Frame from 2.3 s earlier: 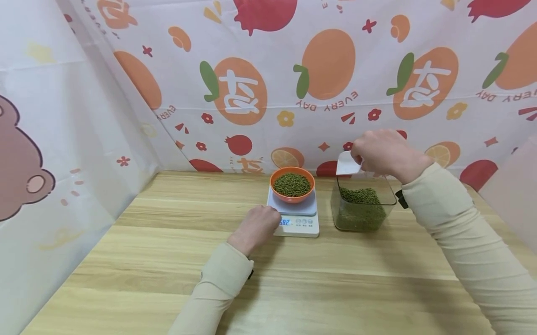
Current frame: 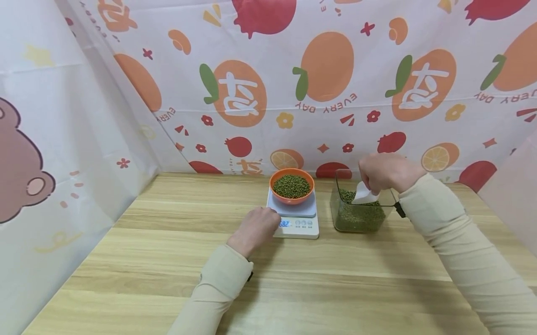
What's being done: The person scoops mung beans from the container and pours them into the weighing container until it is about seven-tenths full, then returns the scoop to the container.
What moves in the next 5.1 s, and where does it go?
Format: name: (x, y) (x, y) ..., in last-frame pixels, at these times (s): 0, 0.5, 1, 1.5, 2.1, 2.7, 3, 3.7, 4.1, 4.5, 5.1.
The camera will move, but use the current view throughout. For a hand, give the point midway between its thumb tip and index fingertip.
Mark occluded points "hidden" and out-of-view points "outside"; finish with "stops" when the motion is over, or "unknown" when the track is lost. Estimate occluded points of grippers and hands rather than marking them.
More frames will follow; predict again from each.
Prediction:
white plastic scoop: (365, 193) (366, 203) (364, 205) (361, 204) (352, 205) (350, 205) (350, 202) (352, 195) (353, 191) (357, 191) (360, 185)
right hand: (361, 193) (362, 201) (361, 204) (355, 205) (347, 201) (348, 203) (348, 203) (349, 201) (353, 197) (356, 199) (362, 196)

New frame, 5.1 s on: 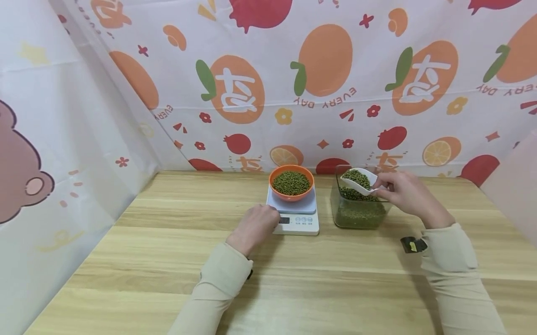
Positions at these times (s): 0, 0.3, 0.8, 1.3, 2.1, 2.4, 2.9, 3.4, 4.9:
white plastic scoop: (360, 181) (364, 175) (365, 176) (364, 173) (352, 166) (347, 165) (341, 164) (331, 162) (313, 167)
right hand: (362, 193) (366, 191) (368, 191) (366, 188) (354, 178) (351, 177) (344, 176) (335, 171) (314, 174)

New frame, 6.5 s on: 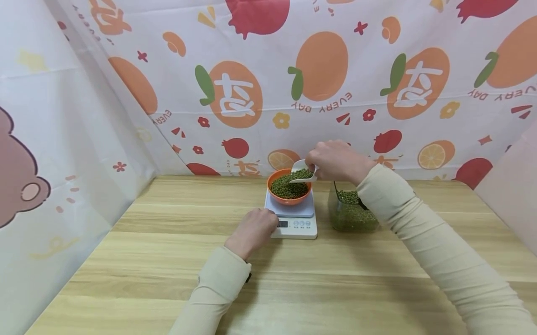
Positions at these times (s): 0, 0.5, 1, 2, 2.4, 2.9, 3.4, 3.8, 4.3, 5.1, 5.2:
white plastic scoop: (303, 172) (306, 171) (307, 171) (308, 170) (307, 171) (308, 170) (319, 162) (327, 162) (338, 163) (354, 171) (356, 172)
right hand: (300, 175) (304, 170) (303, 171) (304, 166) (304, 165) (306, 165) (323, 161) (334, 162) (342, 168) (357, 179) (358, 181)

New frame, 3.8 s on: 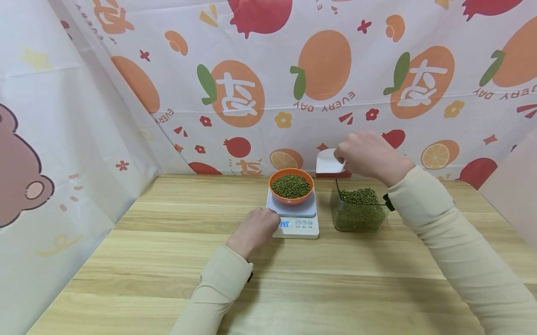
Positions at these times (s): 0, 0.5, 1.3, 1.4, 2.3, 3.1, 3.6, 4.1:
white plastic scoop: (330, 162) (341, 162) (357, 171) (358, 172) (356, 185) (353, 194) (352, 194) hidden
right hand: (337, 162) (344, 168) (359, 179) (360, 181) (357, 193) (346, 198) (346, 194) unknown

